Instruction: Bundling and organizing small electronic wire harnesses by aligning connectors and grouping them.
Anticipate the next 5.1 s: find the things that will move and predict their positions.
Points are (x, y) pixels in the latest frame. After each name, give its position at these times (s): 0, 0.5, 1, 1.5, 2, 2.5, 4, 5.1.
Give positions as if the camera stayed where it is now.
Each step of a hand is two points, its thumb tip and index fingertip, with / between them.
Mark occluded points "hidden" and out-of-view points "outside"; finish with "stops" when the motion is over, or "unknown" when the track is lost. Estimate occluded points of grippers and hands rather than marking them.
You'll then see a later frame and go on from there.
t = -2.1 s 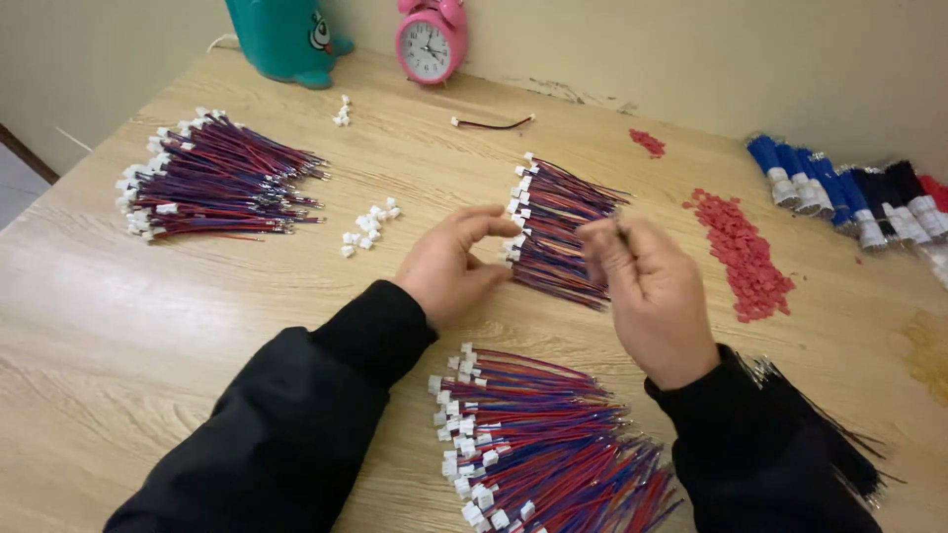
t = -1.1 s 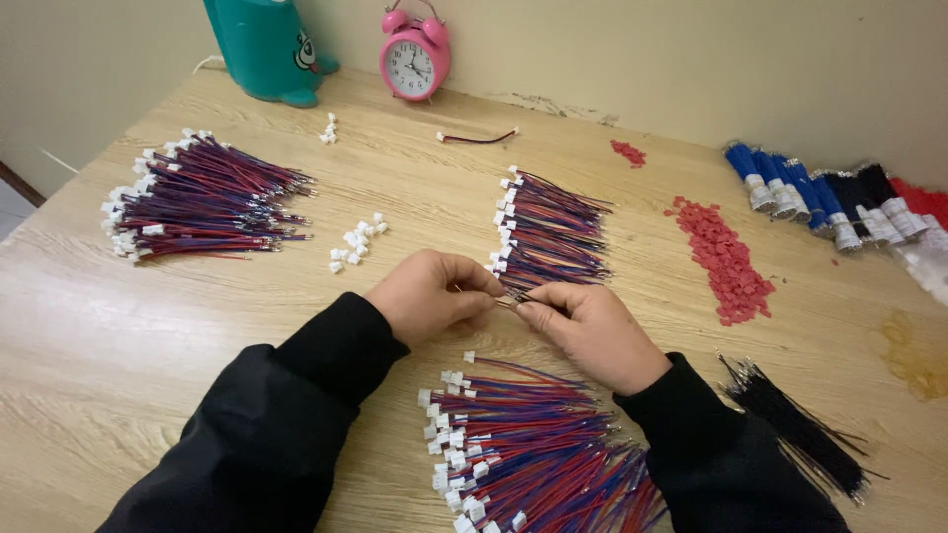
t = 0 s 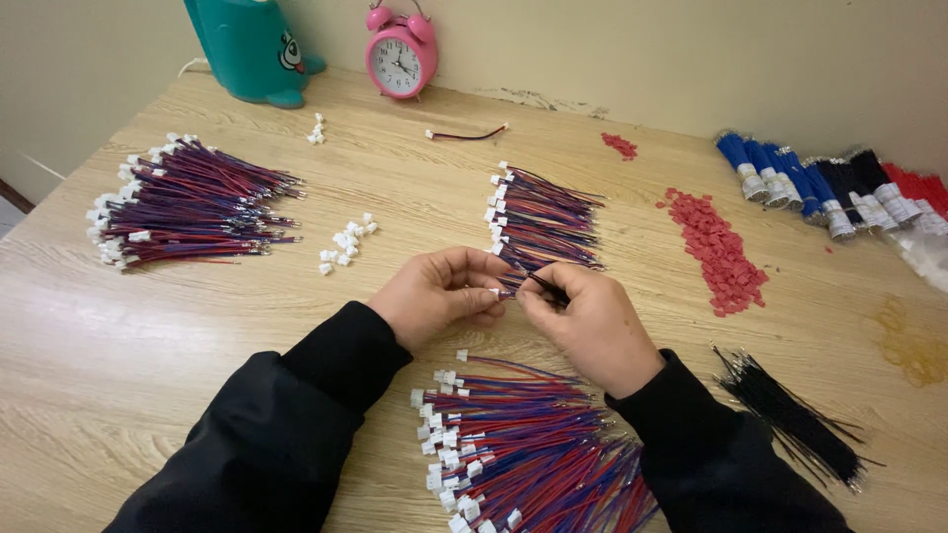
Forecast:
small bunch of black wires: (548, 287) (546, 292) (547, 294) (543, 295) (581, 250) (541, 282) (551, 292) (543, 294)
red and blue wire harness with white connector: (515, 366) (515, 366) (515, 366) (515, 366) (515, 366) (516, 353) (518, 300) (519, 301)
left hand: (497, 298)/(504, 269) (496, 299)/(505, 274) (498, 304)/(507, 276) (505, 307)/(511, 280) (483, 290)/(496, 251) (468, 347)/(470, 335) (495, 295)/(504, 271) (501, 299)/(507, 274)
right hand: (521, 301)/(524, 293) (524, 295)/(523, 291) (519, 303)/(522, 300) (519, 303)/(524, 302) (557, 249)/(546, 248) (526, 288)/(521, 299) (523, 304)/(522, 303) (517, 296)/(514, 302)

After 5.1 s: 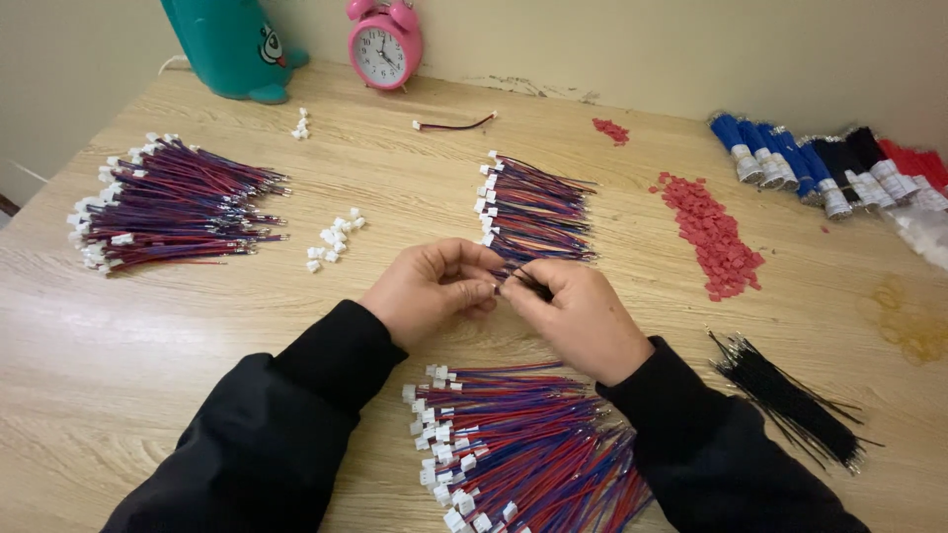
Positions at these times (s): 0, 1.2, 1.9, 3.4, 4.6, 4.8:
small bunch of black wires: (533, 284) (524, 311) (526, 284) (546, 273) (492, 320) (491, 326)
red and blue wire harness with white connector: (510, 292) (508, 268) hidden hidden hidden hidden
red and blue wire harness with white connector: hidden (499, 330) (511, 297) (516, 288) (514, 272) (520, 275)
left hand: (492, 291)/(498, 265) (479, 285)/(490, 280) (500, 296)/(505, 284) (493, 283)/(503, 274) (480, 265)/(484, 242) (480, 270)/(485, 255)
right hand: (507, 287)/(505, 293) (509, 340)/(529, 334) (516, 291)/(513, 299) (519, 290)/(517, 293) (482, 340)/(498, 335) (488, 345)/(517, 343)

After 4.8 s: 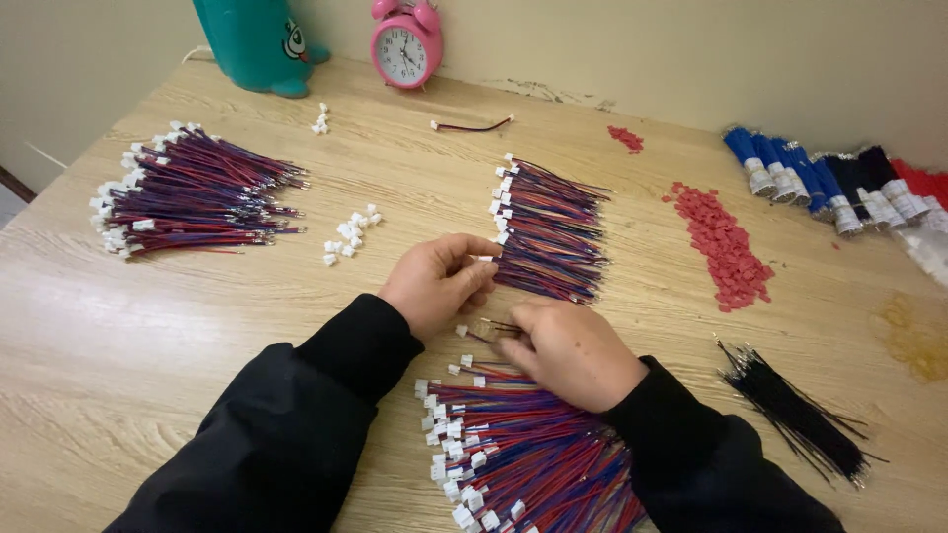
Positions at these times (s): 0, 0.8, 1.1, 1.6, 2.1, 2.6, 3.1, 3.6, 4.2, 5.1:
small bunch of black wires: (504, 326) (546, 288) (551, 279) (548, 276) (550, 282) (549, 282) (545, 279) (517, 328) (530, 292) (535, 291)
red and blue wire harness with white connector: (501, 345) (520, 296) (524, 297) (524, 297) (524, 298) (524, 299) (526, 284) (537, 281) hidden hidden
red and blue wire harness with white connector: (512, 367) (512, 367) (512, 367) (512, 367) (512, 367) (512, 367) (512, 367) (513, 351) (534, 317) (536, 311)
left hand: (494, 271)/(499, 256) (502, 287)/(507, 280) (498, 278)/(505, 277) (500, 280)/(506, 278) (500, 280)/(506, 279) (505, 282)/(510, 280) (513, 283)/(517, 279) (495, 271)/(500, 249) (500, 295)/(508, 284) (500, 291)/(506, 269)
right hand: (500, 344)/(528, 344) (529, 291)/(526, 287) (533, 280)/(526, 280) (530, 287)/(531, 286) (529, 289)/(524, 293) (530, 290)/(529, 298) (530, 281)/(524, 286) (514, 354)/(534, 350) (539, 289)/(531, 290) (533, 297)/(531, 301)

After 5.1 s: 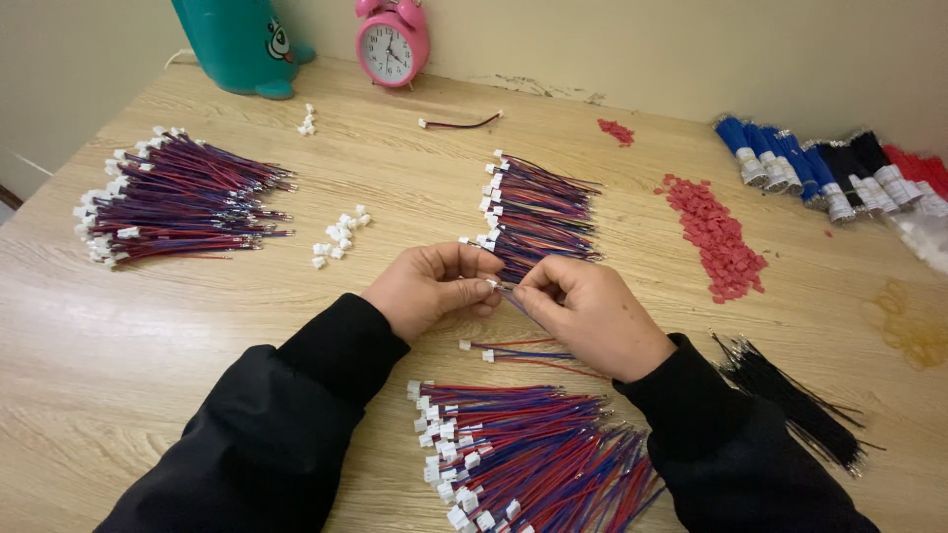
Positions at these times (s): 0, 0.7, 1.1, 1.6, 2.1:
red and blue wire harness with white connector: (526, 309) (538, 331) (533, 328) (523, 277) (533, 294)
left hand: (491, 289)/(497, 267) (494, 294)/(499, 270) (500, 298)/(507, 274) (489, 277)/(491, 258) (482, 269)/(491, 250)
right hand: (523, 295)/(522, 299) (523, 303)/(518, 307) (519, 300)/(517, 305) (543, 271)/(537, 264) (764, 421)/(790, 386)

